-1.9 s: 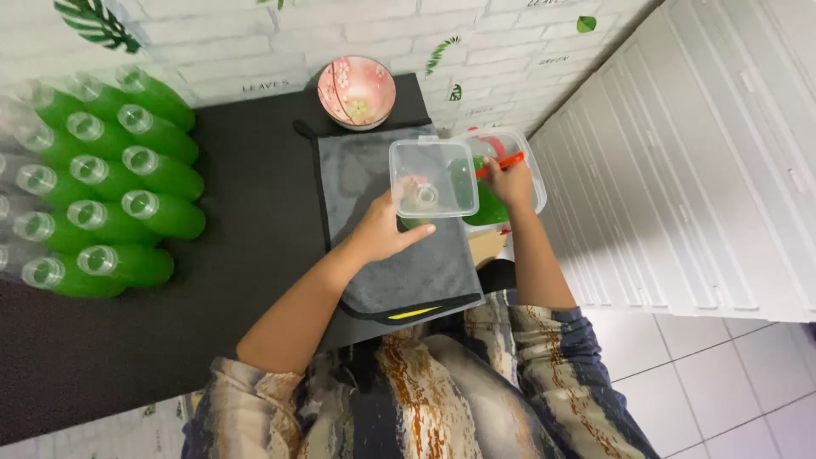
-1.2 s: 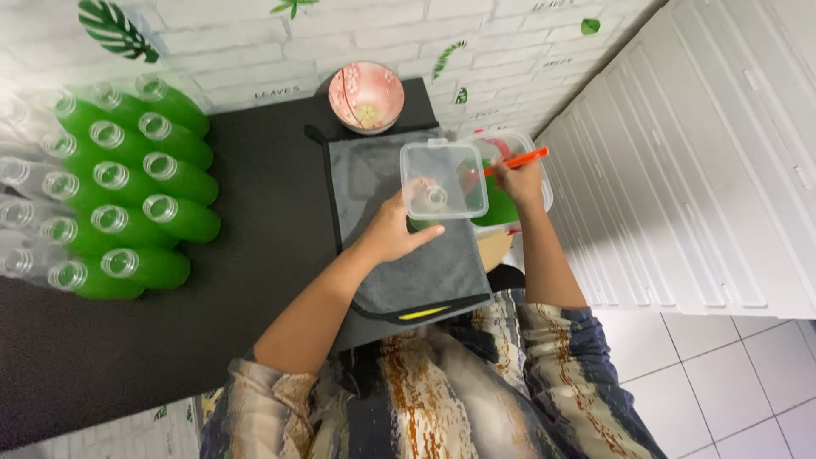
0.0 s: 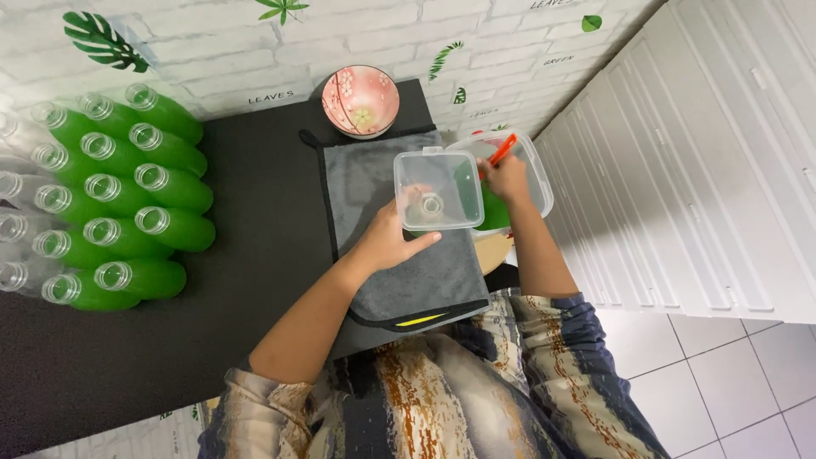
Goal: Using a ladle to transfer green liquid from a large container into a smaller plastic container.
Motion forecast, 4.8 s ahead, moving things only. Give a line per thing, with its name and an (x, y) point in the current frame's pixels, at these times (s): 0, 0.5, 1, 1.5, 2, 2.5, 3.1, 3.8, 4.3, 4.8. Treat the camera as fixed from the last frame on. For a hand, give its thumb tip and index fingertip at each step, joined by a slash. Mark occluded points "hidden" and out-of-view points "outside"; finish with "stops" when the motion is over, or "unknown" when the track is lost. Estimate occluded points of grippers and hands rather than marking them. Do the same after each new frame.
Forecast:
orange ladle: (497, 156) (498, 158) (495, 162) (496, 159) (496, 159) (498, 159) (498, 158) (513, 160) (532, 164) (591, 136)
right hand: (478, 160)/(488, 166) (480, 163)/(488, 172) (492, 144)/(497, 160) (480, 158)/(488, 169) (483, 158)/(490, 169) (491, 142)/(496, 159) (486, 151)/(489, 166) (534, 137)/(522, 153) (557, 142)/(541, 160) (633, 108)/(599, 130)

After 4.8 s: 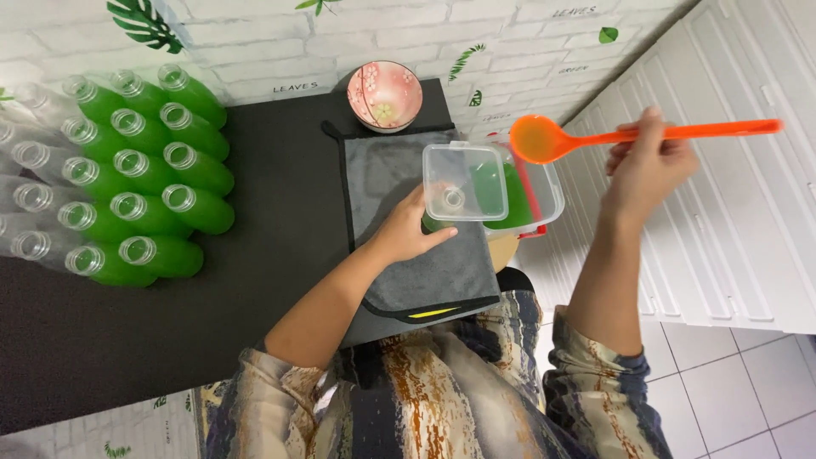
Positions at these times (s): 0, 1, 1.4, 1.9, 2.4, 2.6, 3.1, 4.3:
orange ladle: (612, 138) (537, 175) (537, 180) (533, 178) (533, 180) stops
right hand: (655, 111)/(620, 132) (570, 140)/(551, 170) (573, 147)/(552, 176) (566, 145)/(544, 171) (565, 149)/(545, 173) (566, 151)/(546, 175) stops

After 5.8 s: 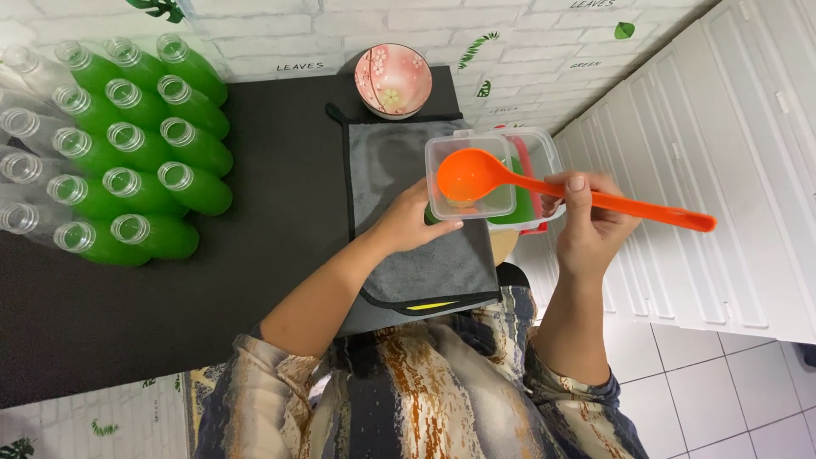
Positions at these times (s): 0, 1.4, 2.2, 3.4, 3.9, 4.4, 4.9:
orange ladle: (546, 187) (510, 167) (515, 169) (521, 173) (520, 171) (525, 165) (533, 164)
clear bottle with green liquid: (436, 213) (441, 198) stops
left hand: (465, 224)/(459, 176) (461, 217)/(442, 162) (455, 217)/(443, 169) (457, 215)/(445, 170) (455, 216)/(444, 170) (455, 220)/(442, 166) (455, 216)/(440, 165)
right hand: (573, 171)/(551, 180) (504, 167)/(504, 167) (501, 170)/(509, 176) (500, 174)/(514, 177) (508, 161)/(514, 170) (543, 149)/(527, 168) (553, 146)/(538, 163)

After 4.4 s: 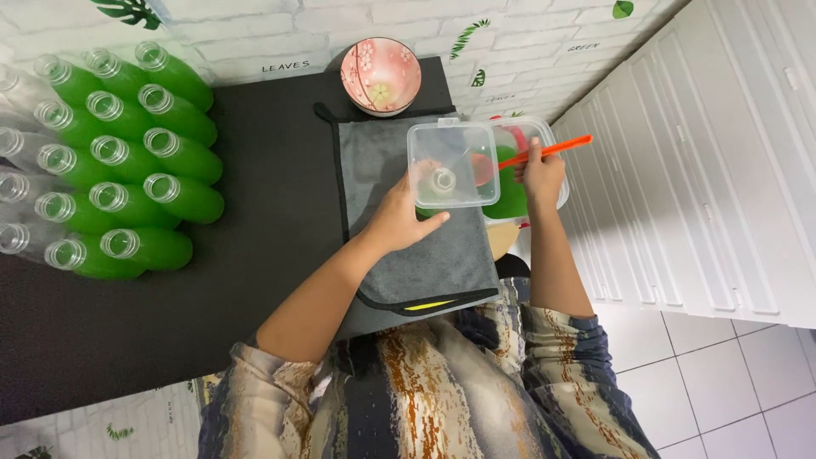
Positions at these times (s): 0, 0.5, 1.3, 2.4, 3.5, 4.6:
orange ladle: (522, 157) (529, 156) (530, 156) (533, 156) stops
right hand: (539, 139)/(523, 159) (549, 136)/(534, 154) (553, 135)/(533, 153) (560, 136)/(536, 152) (568, 138)/(542, 153) (570, 137)/(544, 154)

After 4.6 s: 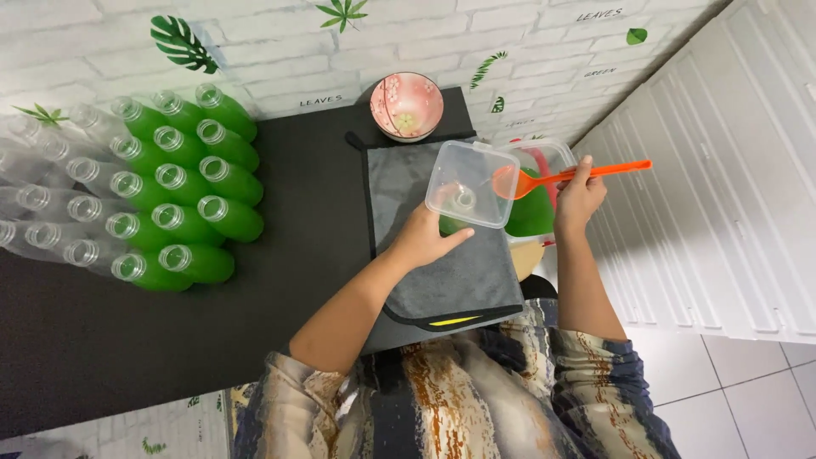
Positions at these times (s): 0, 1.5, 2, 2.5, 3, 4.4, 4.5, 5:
orange ladle: (558, 177) (548, 157) (534, 179) (531, 177) (531, 180) (528, 186) (527, 189) (528, 199)
clear bottle with green liquid: (454, 215) (450, 218) (449, 221) (446, 217) (443, 219) (434, 217) stops
left hand: (472, 233)/(457, 189) (461, 232)/(455, 191) (462, 234)/(451, 188) (466, 234)/(448, 183) (461, 233)/(446, 187) (465, 227)/(431, 199) (467, 225)/(436, 194) (460, 215)/(442, 190)
right hand: (590, 157)/(565, 174) (589, 118)/(556, 153) (570, 143)/(543, 170) (564, 146)/(540, 165) (561, 147)/(539, 169) (565, 162)/(540, 175) (567, 167)/(540, 178) (566, 178)/(539, 186)

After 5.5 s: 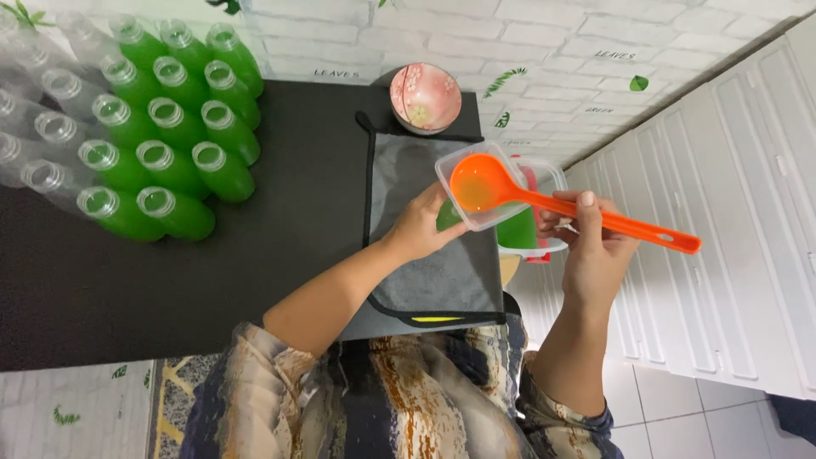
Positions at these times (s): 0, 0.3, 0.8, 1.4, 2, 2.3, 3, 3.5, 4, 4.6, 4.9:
orange ladle: (548, 203) (549, 203) (547, 202) (544, 205) (561, 200) (619, 192) (514, 193) (517, 196) (520, 193) (523, 193) (529, 193)
clear square plastic funnel container: (482, 186) (481, 186) (481, 185) (480, 185) (485, 183) (485, 164) stops
clear bottle with green liquid: (450, 213) (449, 213) (449, 213) (449, 214) (453, 206) (453, 193) (460, 193) stops
left hand: (474, 223)/(464, 186) (472, 224)/(464, 183) (472, 222)/(465, 185) (475, 229)/(460, 179) (473, 227)/(458, 179) (466, 209)/(460, 172) (477, 210)/(462, 159) (478, 206)/(463, 163) stops
right hand: (590, 192)/(563, 195) (588, 194)/(562, 196) (583, 194)/(559, 195) (577, 206)/(554, 202) (610, 214)/(584, 202) (667, 202)/(636, 197) (501, 194)/(503, 190) (497, 195)/(500, 192) (504, 197)/(503, 210) (511, 190)/(512, 201) (514, 192)/(514, 195)

